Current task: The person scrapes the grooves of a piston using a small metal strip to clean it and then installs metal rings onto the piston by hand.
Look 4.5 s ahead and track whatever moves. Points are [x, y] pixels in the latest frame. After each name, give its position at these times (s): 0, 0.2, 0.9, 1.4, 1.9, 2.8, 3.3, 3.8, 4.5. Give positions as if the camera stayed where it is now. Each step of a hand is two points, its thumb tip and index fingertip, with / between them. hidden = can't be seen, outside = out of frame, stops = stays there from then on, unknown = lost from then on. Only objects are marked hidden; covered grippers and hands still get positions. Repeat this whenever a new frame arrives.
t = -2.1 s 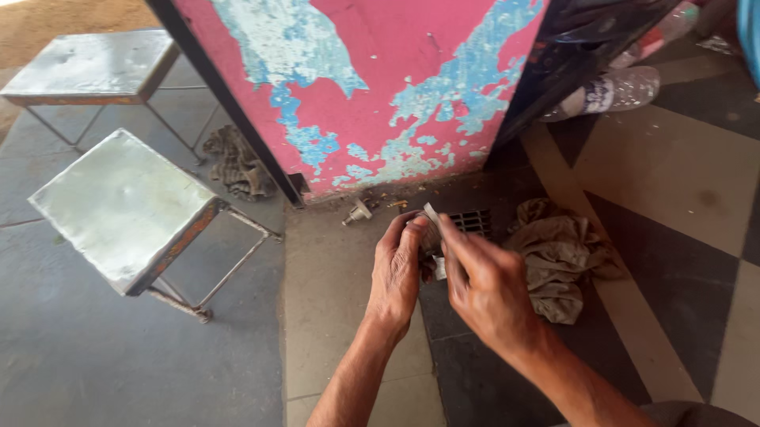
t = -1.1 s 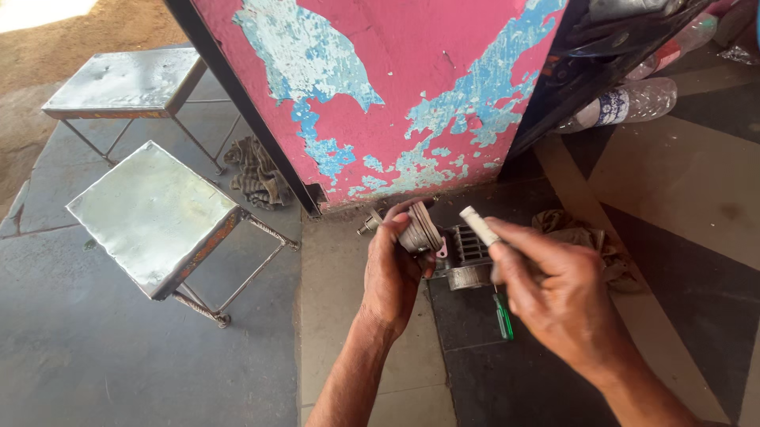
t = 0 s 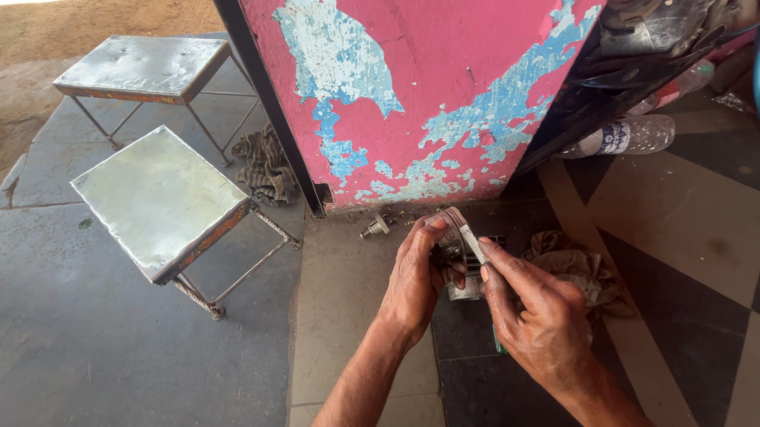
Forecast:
grooved metal piston: [446, 232] [445, 234] [446, 245] [443, 250] [446, 244] [446, 244] [443, 249] [438, 248] [438, 240]
small flat metal strip: [473, 244] [470, 243] [461, 244] [455, 234] [456, 225] [456, 227] [457, 238] [454, 249] [463, 248]
left hand: [434, 222]/[459, 221] [435, 224]/[457, 224] [430, 229]/[450, 238] [431, 229]/[452, 244] [448, 238]/[452, 233] [447, 235]/[448, 224] [433, 230]/[449, 235] [422, 228]/[443, 240] [419, 218]/[438, 223]
right hand: [483, 273]/[483, 240] [482, 272]/[480, 238] [465, 264]/[462, 226] [465, 265]/[464, 232] [468, 261]/[466, 233] [468, 262]/[466, 237] [464, 264]/[465, 233] [461, 275]/[459, 239] [473, 274]/[472, 244]

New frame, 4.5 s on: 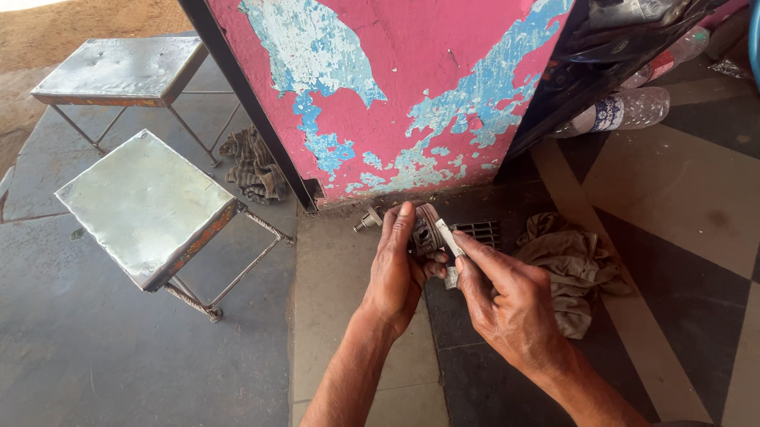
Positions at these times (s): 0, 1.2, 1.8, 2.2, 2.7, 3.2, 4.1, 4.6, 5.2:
small flat metal strip: [449, 237] [442, 222] [435, 220] [430, 233] [435, 220] [439, 235] [447, 242] [443, 242] [435, 220]
left hand: [405, 209]/[424, 212] [423, 217]/[427, 231] [417, 218]/[426, 229] [411, 214]/[417, 226] [425, 215]/[424, 225] [418, 216]/[417, 221] [394, 207]/[424, 220] [400, 207]/[425, 222] [422, 215]/[425, 223]
right hand: [460, 263]/[458, 232] [450, 256]/[448, 226] [448, 259]/[443, 225] [443, 262]/[441, 228] [446, 255]/[443, 228] [447, 259]/[447, 227] [455, 269]/[452, 237] [451, 270]/[448, 238] [449, 252]/[447, 224]

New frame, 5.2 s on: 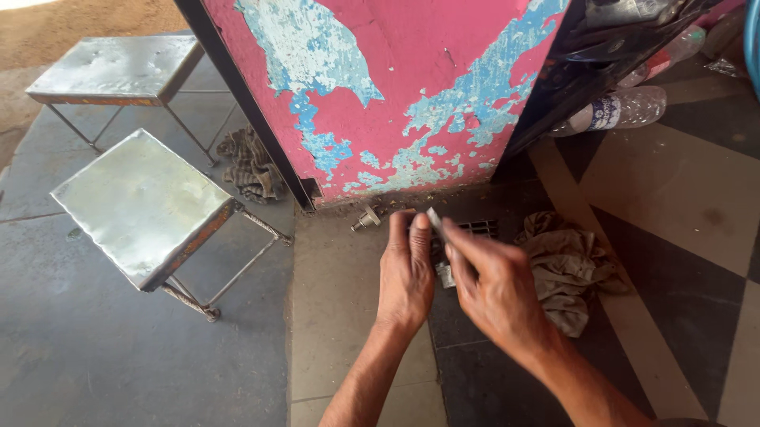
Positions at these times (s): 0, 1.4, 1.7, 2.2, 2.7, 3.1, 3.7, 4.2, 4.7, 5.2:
small flat metal strip: [436, 221] [452, 232] [445, 240] [442, 239] [440, 234] [442, 219] [432, 220] [491, 221] [475, 230] [466, 235]
left hand: [422, 216]/[426, 224] [413, 221]/[426, 220] [413, 223]/[426, 219] [418, 223]/[420, 224] [424, 226]/[422, 219] [428, 225]/[428, 222] [416, 222]/[418, 220] [402, 207]/[421, 221] [422, 228]/[431, 215] [430, 236]/[433, 208]
right hand: [450, 253]/[447, 225] [460, 262]/[456, 228] [454, 266]/[451, 232] [448, 262]/[445, 218] [453, 260]/[449, 224] [451, 257]/[449, 224] [446, 254]/[442, 221] [503, 248]/[495, 218] [486, 257]/[478, 227] [477, 262]/[471, 228]

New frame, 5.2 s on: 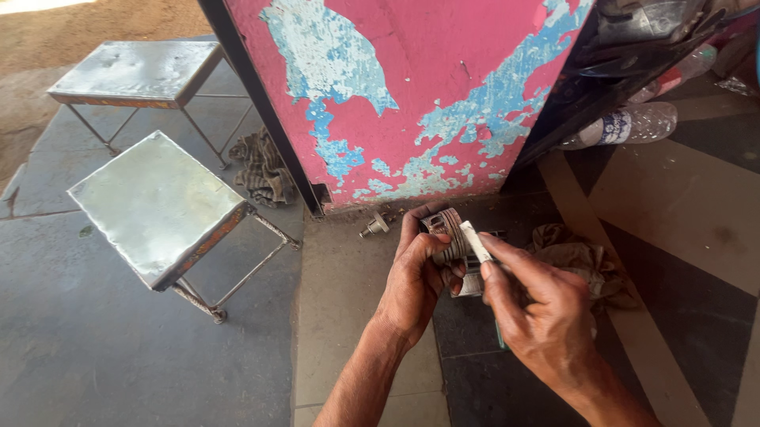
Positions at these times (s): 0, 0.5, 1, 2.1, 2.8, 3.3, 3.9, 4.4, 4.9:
small flat metal strip: [475, 242] [468, 232] [465, 237] [455, 228] [466, 237] [460, 243] [455, 223] [453, 228] [454, 237]
left hand: [439, 242]/[443, 215] [463, 247]/[453, 214] [453, 241]/[447, 215] [446, 235]/[440, 231] [421, 231]/[435, 213] [429, 229]/[446, 222] [446, 238]/[452, 225] [444, 237]/[446, 223] [440, 239]/[442, 224]
right hand: [486, 270]/[481, 236] [477, 262]/[476, 230] [474, 262]/[472, 229] [462, 257]/[462, 228] [475, 260]/[473, 230] [469, 269]/[468, 236] [466, 258]/[461, 225] [463, 263]/[460, 228] [463, 265]/[460, 232]

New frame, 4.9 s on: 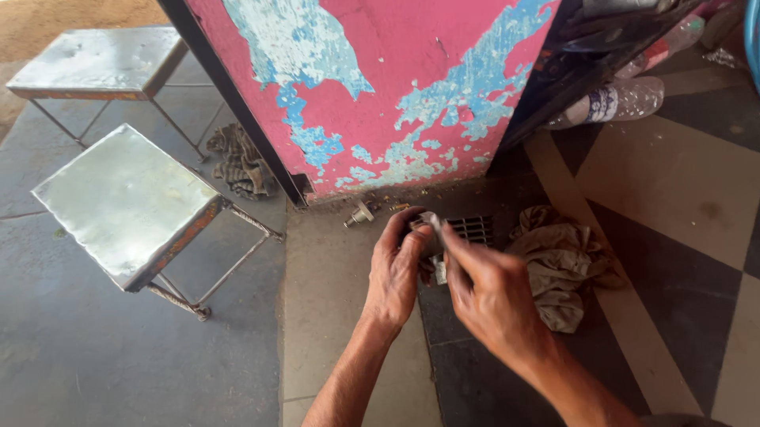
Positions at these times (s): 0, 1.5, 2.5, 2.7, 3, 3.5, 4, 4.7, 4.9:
grooved metal piston: [425, 235] [415, 225] [429, 222] [430, 222] [431, 219] [430, 219] [438, 226] [425, 221] [434, 225]
small flat metal strip: [437, 225] [425, 201] [445, 224] [449, 223] [452, 220] [451, 223] [448, 206] [443, 214] [447, 203]
left hand: [424, 228]/[426, 212] [417, 209]/[414, 210] [415, 210]/[430, 202] [419, 212]/[430, 200] [421, 214]/[431, 198] [418, 213]/[430, 201] [438, 219]/[438, 206] [433, 222]/[421, 197] [447, 232]/[431, 199]
right hand: [448, 254]/[443, 221] [435, 234]/[429, 201] [454, 249]/[451, 217] [458, 246]/[454, 215] [461, 244]/[458, 214] [458, 248]/[456, 218] [456, 237]/[452, 205] [457, 239]/[452, 209] [458, 227]/[455, 204]

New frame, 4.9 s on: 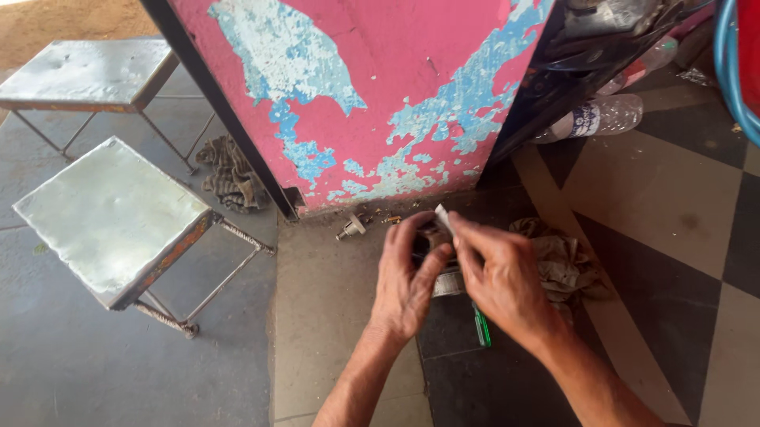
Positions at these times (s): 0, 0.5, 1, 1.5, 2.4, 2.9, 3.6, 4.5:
grooved metal piston: [432, 238] [431, 240] [428, 239] [427, 238] [422, 242] [409, 238] [411, 246] [413, 237]
small flat metal strip: [444, 217] [446, 222] [441, 230] [441, 220] [436, 222] [428, 236] [429, 247] [436, 240]
left hand: [445, 246]/[429, 213] [444, 249]/[426, 213] [430, 227]/[430, 213] [434, 233]/[427, 220] [427, 227]/[422, 224] [402, 221]/[411, 237] [412, 222]/[415, 245] [405, 217]/[413, 226]
right hand: [456, 241]/[453, 218] [458, 245]/[454, 221] [450, 258]/[449, 226] [448, 257]/[447, 226] [444, 258]/[444, 225] [438, 269]/[433, 235] [436, 273]/[436, 232] [445, 268]/[442, 234]

